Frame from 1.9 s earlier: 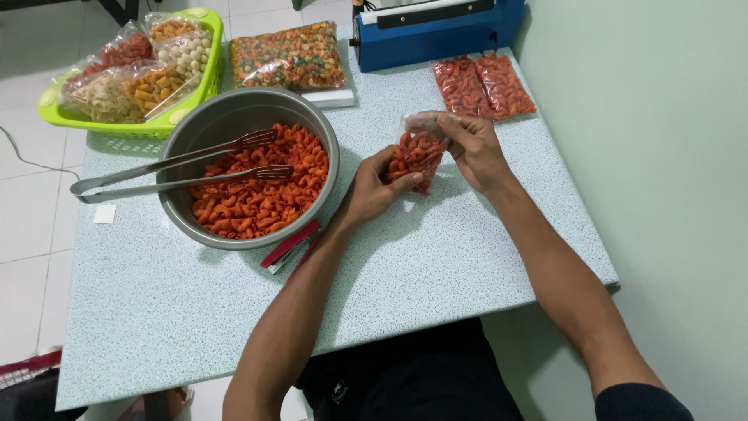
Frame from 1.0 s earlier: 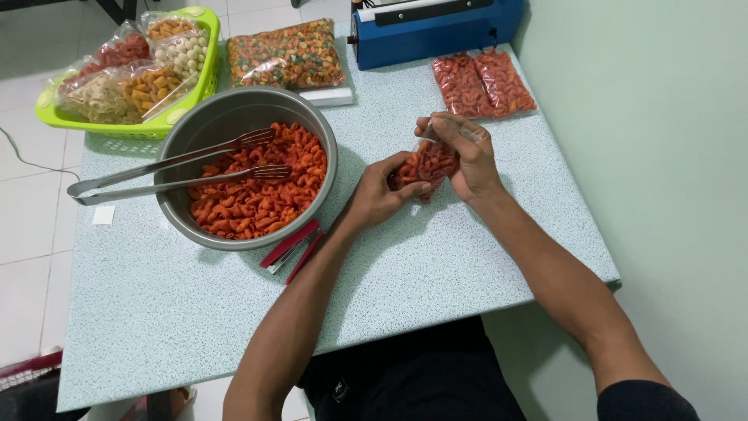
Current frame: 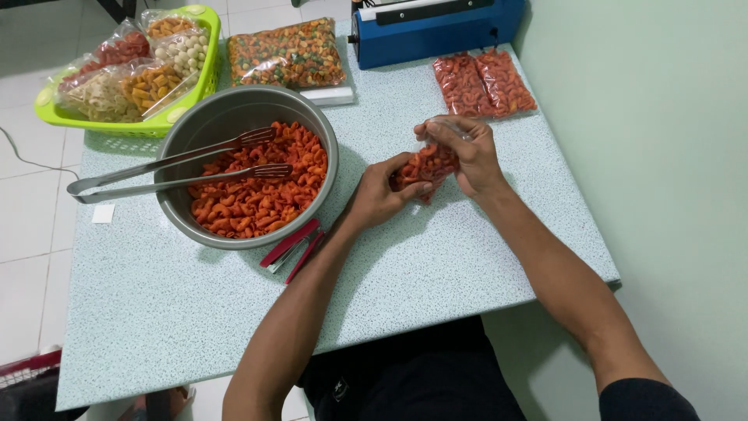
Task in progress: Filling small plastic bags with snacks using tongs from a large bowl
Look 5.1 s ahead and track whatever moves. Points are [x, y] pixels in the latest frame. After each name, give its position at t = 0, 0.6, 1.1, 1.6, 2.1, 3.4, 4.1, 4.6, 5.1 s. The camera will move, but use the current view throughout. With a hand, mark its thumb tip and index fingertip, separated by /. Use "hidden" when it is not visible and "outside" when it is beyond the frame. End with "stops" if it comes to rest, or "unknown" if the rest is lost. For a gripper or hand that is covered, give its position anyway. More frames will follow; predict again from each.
small clear bag of red snacks: [428, 163] [428, 157] [413, 143] [417, 143] [448, 170] [442, 187] stops
left hand: [435, 191]/[432, 166] [429, 188]/[431, 167] [411, 166]/[408, 154] [422, 163]/[413, 154] [410, 164]/[424, 150] [411, 151]/[418, 159] [397, 163]/[398, 152] [405, 167]/[420, 154] [391, 157]/[391, 150]
right hand: [428, 127]/[425, 124] [461, 100]/[434, 104] [432, 134]/[439, 100] [422, 142]/[418, 117] [444, 158]/[425, 142] [433, 166]/[409, 158] [441, 204]/[407, 164] stops

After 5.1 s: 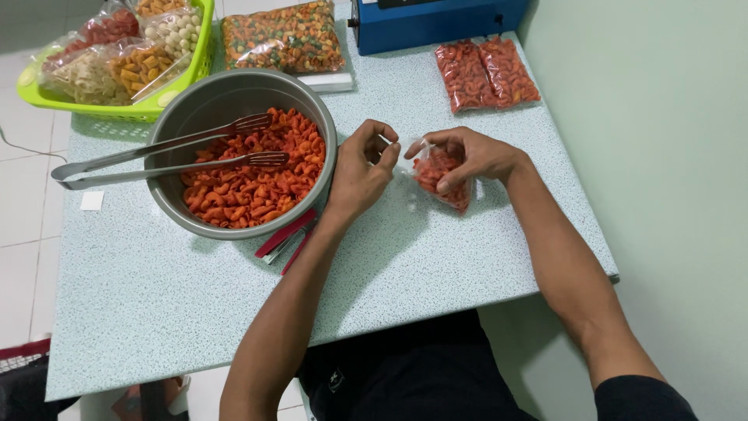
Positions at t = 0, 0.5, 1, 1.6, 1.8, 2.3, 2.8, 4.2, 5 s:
left hand: [393, 146]/[393, 138] [427, 177]/[423, 166] [412, 143]/[417, 148] [402, 132]/[418, 148] [417, 146]/[421, 167] [424, 151]/[417, 151] [419, 150]/[410, 169] [420, 146]/[423, 166] [411, 150]/[407, 176]
right hand: [438, 194]/[406, 156] [444, 184]/[415, 148] [438, 173]/[416, 137] [427, 197]/[405, 158] [432, 206]/[408, 167] [432, 203]/[410, 167] [431, 204]/[406, 166] [439, 208]/[410, 171] [435, 216]/[405, 182]

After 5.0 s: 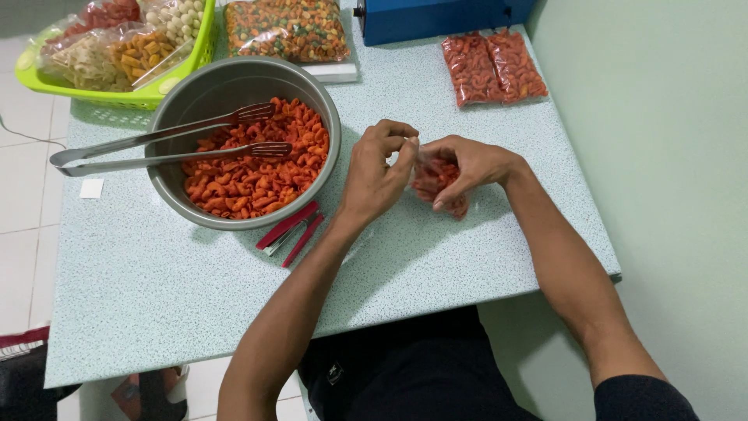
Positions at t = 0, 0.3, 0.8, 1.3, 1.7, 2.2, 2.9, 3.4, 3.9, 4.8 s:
small clear bag of red snacks: [438, 180] [438, 180] [451, 159] [449, 160] [452, 163] [446, 175] [432, 165] [437, 164] [442, 154] [440, 160]
left hand: [415, 142]/[410, 169] [422, 142]/[416, 167] [432, 152]/[421, 160] [415, 135]/[421, 151] [413, 165]/[419, 166] [422, 139]/[421, 168] [402, 140]/[423, 130] [422, 141]/[416, 145] [416, 169]/[418, 164] [440, 164]/[435, 155]
right hand: [438, 210]/[408, 175] [439, 208]/[404, 169] [444, 186]/[423, 146] [447, 182]/[428, 148] [450, 188]/[430, 153] [453, 194]/[417, 163] [437, 106]/[435, 162] [436, 106]/[440, 161] [454, 95]/[438, 147] [440, 99]/[434, 158]

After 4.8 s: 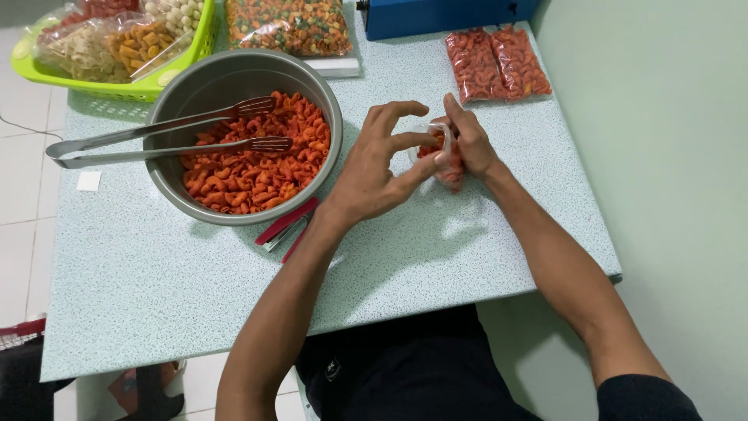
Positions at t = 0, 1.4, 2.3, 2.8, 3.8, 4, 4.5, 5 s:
small clear bag of red snacks: [443, 157] [445, 145] [439, 155] [437, 152] [441, 144] [429, 153] [411, 176] [411, 178]
metal tongs: [168, 137] [168, 137] [168, 137] [168, 137] [168, 137] [168, 137] [173, 135] [179, 93]
left hand: [444, 161]/[439, 151] [403, 147]/[423, 125] [404, 139]/[425, 123] [422, 139]/[420, 141] [412, 131]/[411, 119] [280, 96]/[277, 79] [143, 156]/[58, 123] [183, 86]/[178, 71]
right hand: [444, 95]/[437, 155] [453, 85]/[442, 131] [437, 97]/[427, 153] [444, 96]/[426, 149] [446, 94]/[437, 138] [442, 99]/[425, 145] [414, 124]/[417, 177] [408, 132]/[420, 178]

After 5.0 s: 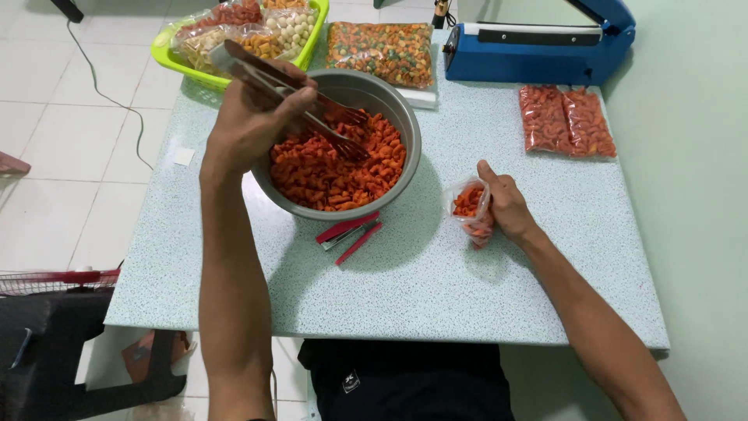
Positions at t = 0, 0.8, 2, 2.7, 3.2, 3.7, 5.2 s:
small clear bag of red snacks: [472, 210] [461, 196] [445, 189] [434, 183] [435, 186] [432, 185] [442, 182]
metal tongs: [292, 98] [258, 76] [266, 82] [258, 78] [261, 76] [264, 83] [287, 91]
left hand: [311, 94]/[307, 81] [273, 60]/[259, 58] [275, 67]/[266, 76] [279, 65]/[267, 83] [284, 66]/[274, 94] [268, 63]/[254, 74] [296, 75]/[273, 98]
right hand: [478, 167]/[480, 212] [462, 158]/[455, 196] [471, 151]/[433, 179] [415, 200]/[425, 164] [418, 200]/[424, 171] [418, 200]/[421, 170] [429, 193]/[429, 167]

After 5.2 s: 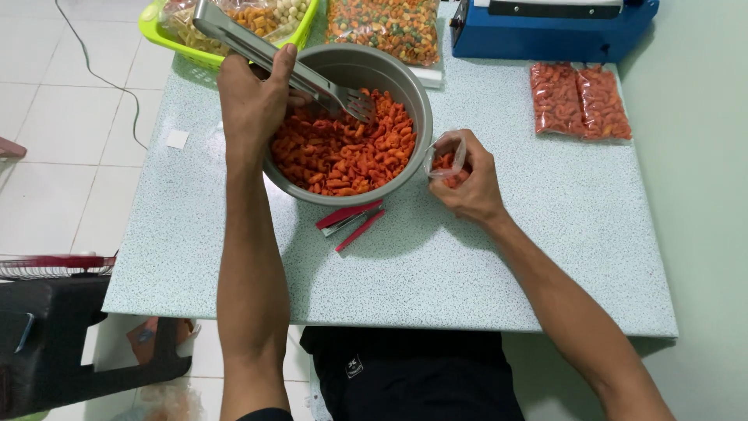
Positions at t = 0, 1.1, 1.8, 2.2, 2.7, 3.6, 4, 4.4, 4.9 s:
metal tongs: [284, 67] [296, 71] [327, 75] [362, 88] [368, 84] [288, 62] [275, 59] [273, 61] [285, 70]
small portion of orange-red snack pieces: hidden [379, 124] [408, 131] [437, 158] hidden hidden hidden hidden hidden
left hand: [293, 49]/[270, 75] [296, 48]/[293, 56] [311, 45]/[318, 63] [360, 60]/[363, 70] [366, 52]/[356, 65] [281, 24]/[275, 30] [270, 26]/[266, 32] [282, 34]/[279, 49] [279, 42]/[269, 74]
right hand: [435, 176]/[436, 149] [439, 174]/[442, 153] [432, 187]/[435, 159] [426, 190]/[435, 147] [430, 187]/[438, 145] [435, 177]/[439, 154] stops

